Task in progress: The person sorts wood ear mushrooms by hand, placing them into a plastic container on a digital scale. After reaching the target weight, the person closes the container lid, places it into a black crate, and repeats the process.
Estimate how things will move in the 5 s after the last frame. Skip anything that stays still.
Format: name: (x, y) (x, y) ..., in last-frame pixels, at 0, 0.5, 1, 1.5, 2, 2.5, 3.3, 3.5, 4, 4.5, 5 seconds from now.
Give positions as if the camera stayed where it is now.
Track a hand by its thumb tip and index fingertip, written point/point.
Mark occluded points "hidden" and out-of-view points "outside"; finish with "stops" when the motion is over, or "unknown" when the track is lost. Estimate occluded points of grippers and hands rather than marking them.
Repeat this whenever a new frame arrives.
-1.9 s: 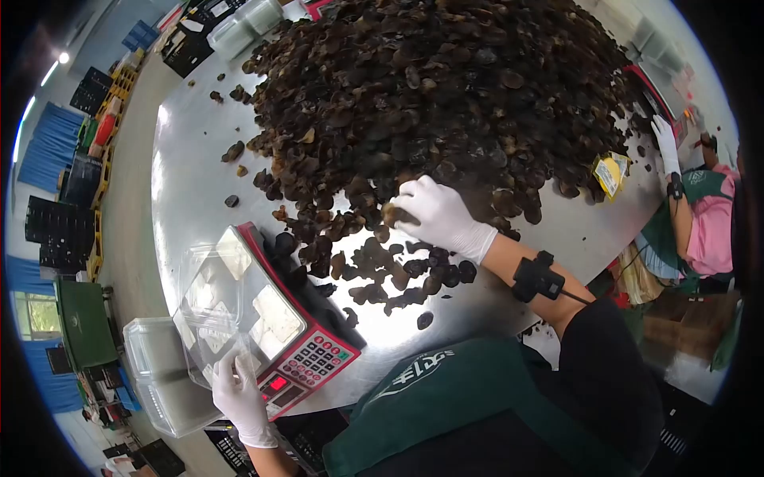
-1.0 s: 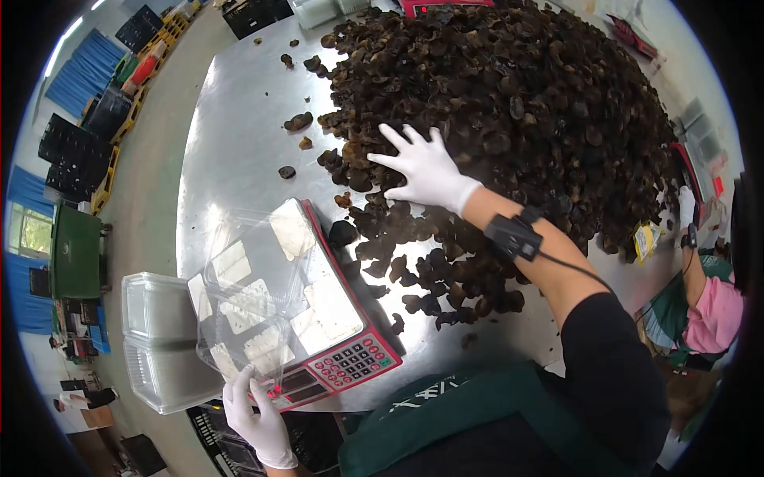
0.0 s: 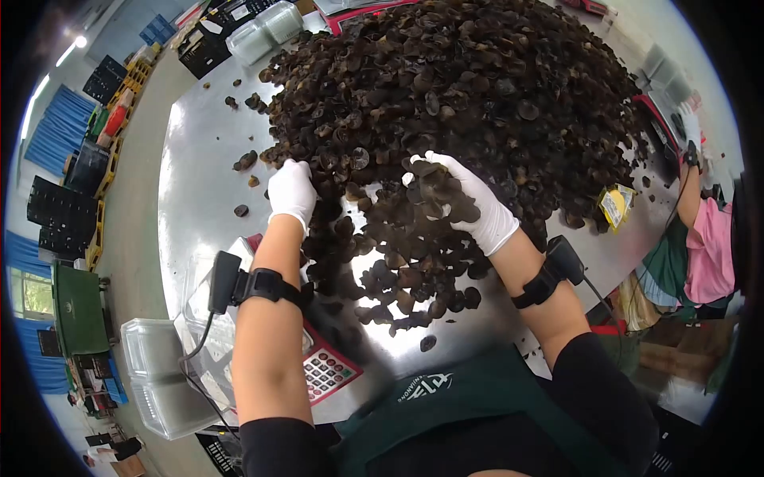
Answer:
handful of wood ear mushrooms: (437, 193) (372, 237) (205, 358) (222, 343) stops
dark wood ear mushroom piece: hidden (174, 379) (205, 402) (195, 408) (218, 381) (222, 395) (227, 391) (236, 392) (243, 391) (244, 388) (247, 386)
left hand: (303, 179)/(305, 178) (163, 379)/(161, 368) (197, 408)/(193, 392) (198, 404)/(197, 385) (217, 389)/(205, 379) (235, 386)/(233, 385) (240, 400)/(217, 383) (233, 402)/(207, 395) (236, 396)/(229, 393) (238, 393)/(232, 389) (237, 391)/(231, 385)
right hand: (432, 154)/(410, 162) (350, 208)/(324, 221) (178, 362)/(192, 360) (202, 407)/(185, 405) (232, 387)/(197, 378) (237, 396)/(215, 392) (235, 397)/(214, 386) (247, 397)/(228, 386) (252, 398)/(236, 387) (251, 396)/(238, 381) (252, 395)/(240, 380)

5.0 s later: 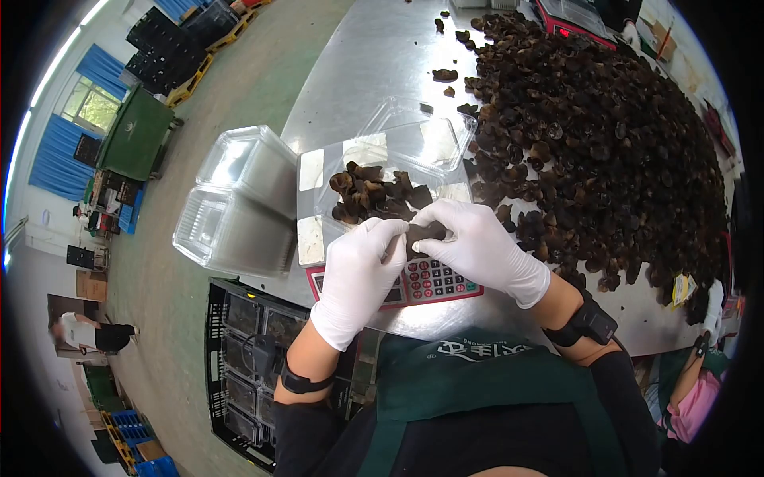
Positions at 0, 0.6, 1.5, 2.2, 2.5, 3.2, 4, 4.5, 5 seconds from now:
handful of wood ear mushrooms: hidden hidden (569, 217) (530, 178) (395, 185) (367, 198) (402, 193) stops
left hand: (398, 237)/(402, 227) (342, 229)/(341, 227) (507, 290)/(514, 288) (368, 230)/(347, 192) (369, 233)/(334, 194) (352, 216)/(342, 197) (398, 217)/(394, 171) (401, 200)/(375, 155) (252, 228)/(232, 196)
right hand: (421, 248)/(422, 225) (483, 222)/(486, 180) (572, 201)/(565, 205) (533, 146)/(515, 146) (400, 163)/(381, 163) (384, 180)/(374, 174) (452, 324)/(446, 322) (516, 230)/(512, 223) (534, 181)/(531, 180)

